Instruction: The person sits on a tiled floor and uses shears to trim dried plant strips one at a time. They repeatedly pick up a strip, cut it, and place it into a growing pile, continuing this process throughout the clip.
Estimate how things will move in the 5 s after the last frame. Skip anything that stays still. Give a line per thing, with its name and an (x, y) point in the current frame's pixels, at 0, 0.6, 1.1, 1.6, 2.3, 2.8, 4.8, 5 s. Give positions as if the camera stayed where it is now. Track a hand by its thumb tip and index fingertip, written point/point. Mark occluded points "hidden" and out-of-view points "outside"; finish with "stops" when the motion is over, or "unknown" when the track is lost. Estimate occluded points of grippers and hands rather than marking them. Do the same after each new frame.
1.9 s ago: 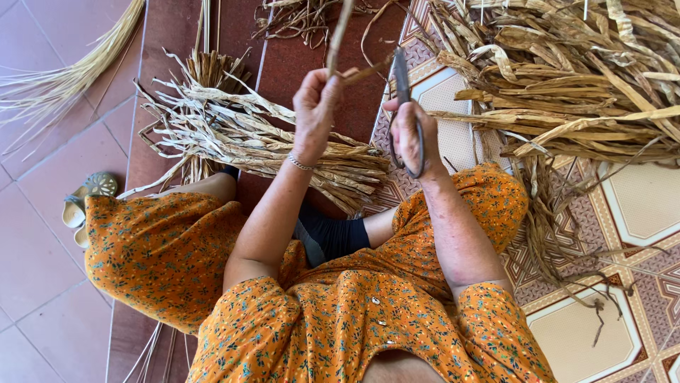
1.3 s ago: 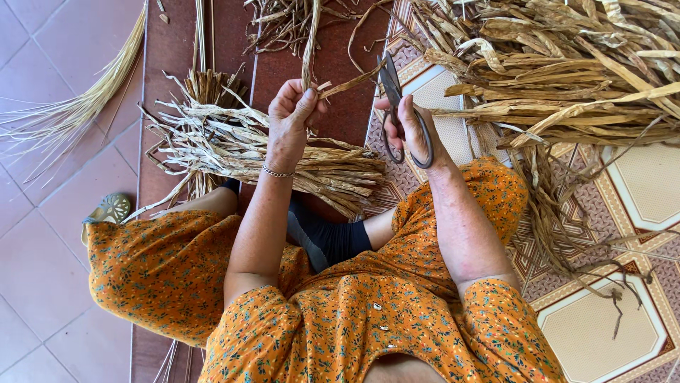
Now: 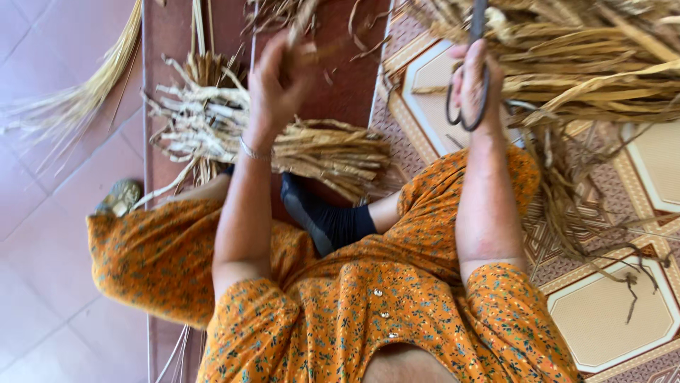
metal shears: (474, 64) (467, 83) (465, 105) (552, 100) (591, 66) (589, 70) hidden (610, 136)
dried plant strip: (300, 27) (184, 113) (198, 154) hidden hidden hidden hidden hidden
dried plant strip: hidden hidden hidden hidden (506, 71) (447, 77) (274, 79) (293, 86)
left hand: (307, 59)/(297, 36) (41, 141)/(44, 125) (118, 142)/(123, 136) (352, 96)/(364, 89) (464, 75)/(486, 63) (377, 65)/(386, 62) (284, 82)/(289, 60) (352, 87)/(351, 65)
right hand: (480, 48)/(452, 58) (472, 57)/(455, 75) (459, 73)/(452, 92) (610, 72)/(563, 82) (644, 67)/(593, 36) (646, 58)/(597, 50) unknown

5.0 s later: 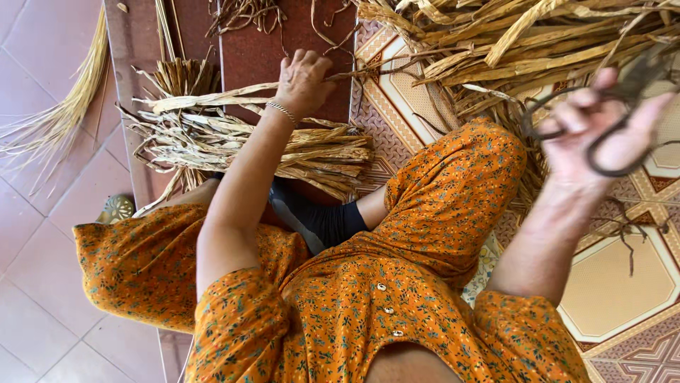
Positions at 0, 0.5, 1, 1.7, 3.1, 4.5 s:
metal shears: (611, 106) (375, 85) (367, 78) (393, 60) (388, 82) (447, 104)
dried plant strip: (271, 90) (290, 65) (290, 63) (296, 61) (276, 47) (187, 164)
left hand: (333, 84)/(329, 61) (306, 58)/(304, 56) (302, 61)/(300, 58) (314, 74)/(303, 62) (287, 59)/(283, 44) (79, 146)/(71, 151)
right hand: (675, 96)/(611, 89) (364, 80)/(364, 86) (356, 77)/(357, 83) (397, 52)/(379, 63) (395, 61)/(369, 79) (457, 69)/(441, 94)

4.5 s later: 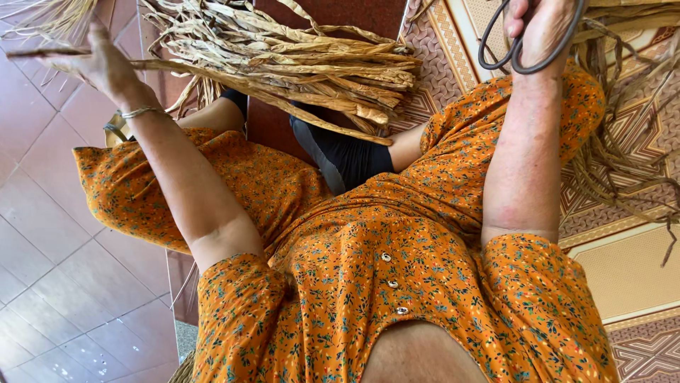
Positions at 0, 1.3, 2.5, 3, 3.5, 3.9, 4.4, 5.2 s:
metal shears: (531, 27) outside outside outside outside outside stops
right hand: outside/(529, 11) outside (656, 55)/outside outside outside outside outside outside

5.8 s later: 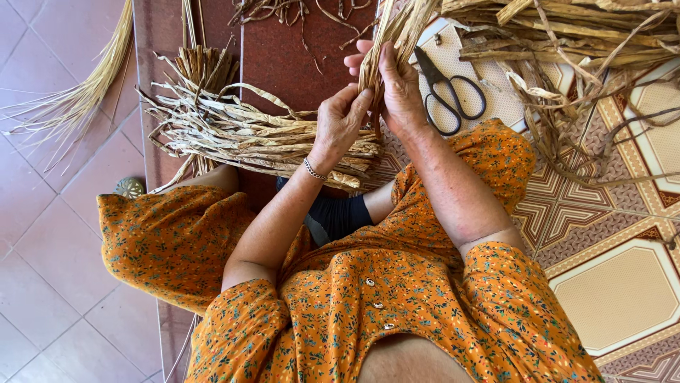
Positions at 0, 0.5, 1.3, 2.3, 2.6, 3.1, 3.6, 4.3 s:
bunch of dried plant strips: (393, 37) (400, 45) (409, 29) (331, 96) (331, 97) (357, 98) (394, 75) (315, 51)
left hand: (369, 93)/(372, 95) (372, 95)/(372, 98) (375, 107)/(363, 110) (145, 166)/(133, 175) (157, 164)/(148, 171) (317, 129)/(308, 68) (362, 96)/(358, 87) (314, 61)/(320, 68)
right hand: (390, 49)/(360, 46) (428, 32)/(397, 15) (401, 45)/(377, 42) (496, 9)/(463, 19) (491, 9)/(460, 23) (470, 17)/(446, 33) outside/(477, 3) outside

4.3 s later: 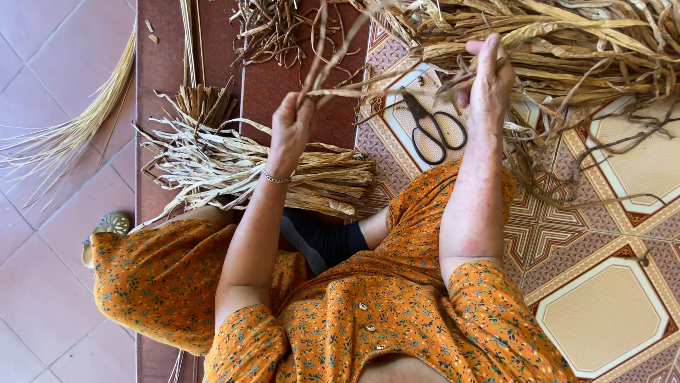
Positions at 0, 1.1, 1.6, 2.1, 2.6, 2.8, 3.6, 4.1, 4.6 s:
metal shears: (424, 119) (413, 123) (426, 101) (348, 105) (362, 100) (365, 95) (373, 98) (340, 121) (342, 118)
bunch of dried plant strips: (310, 90) (259, 98) (253, 98) (257, 102) (267, 103) (272, 103) (263, 103) (263, 107) (268, 110)
left hand: (309, 100)/(315, 106) (263, 97)/(267, 95) (251, 95)/(257, 97) (258, 99)/(264, 97) (273, 101)/(279, 101) (280, 102)/(285, 102) (272, 102)/(275, 104) (273, 106)/(279, 106) (280, 111)/(280, 109)
right hand: (501, 40)/(475, 41) (430, 144)/(432, 125) (412, 109)/(427, 86) (372, 96)/(329, 104) (374, 89)/(347, 101) (379, 87)/(349, 97) (382, 92)/(356, 98) (344, 119)/(328, 118) (347, 115)/(332, 124)

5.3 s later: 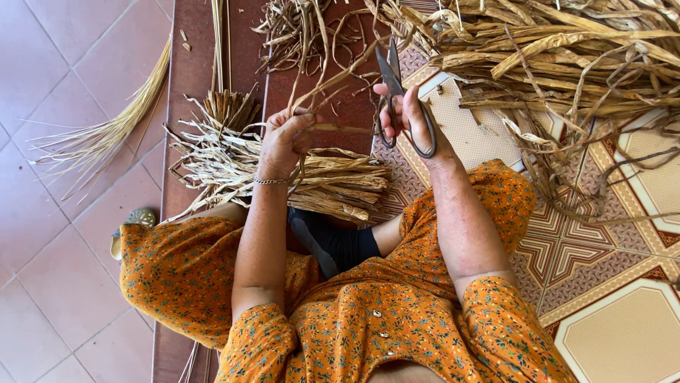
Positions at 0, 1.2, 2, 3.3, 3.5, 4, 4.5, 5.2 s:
metal shears: (398, 96) (402, 97) (419, 99) (465, 121) (466, 123) (419, 130) (446, 95) (499, 64)
bunch of dried plant strips: (301, 110) (343, 109) (333, 93) (240, 160) (247, 159) (307, 151) hidden hidden
left hand: (307, 116)/(309, 116) (342, 121)/(341, 106) (334, 111)/(329, 97) (107, 143)/(116, 141) (135, 150)/(141, 148) (311, 127)/(303, 108) (352, 141)/(352, 138) (356, 57)/(362, 27)
right hand: (415, 89)/(378, 90) (387, 109)/(409, 77) (416, 96)/(410, 94) (470, 91)/(459, 105) (470, 92)/(458, 106) (408, 138)/(416, 123) (432, 92)/(443, 83) (484, 57)/(496, 48)

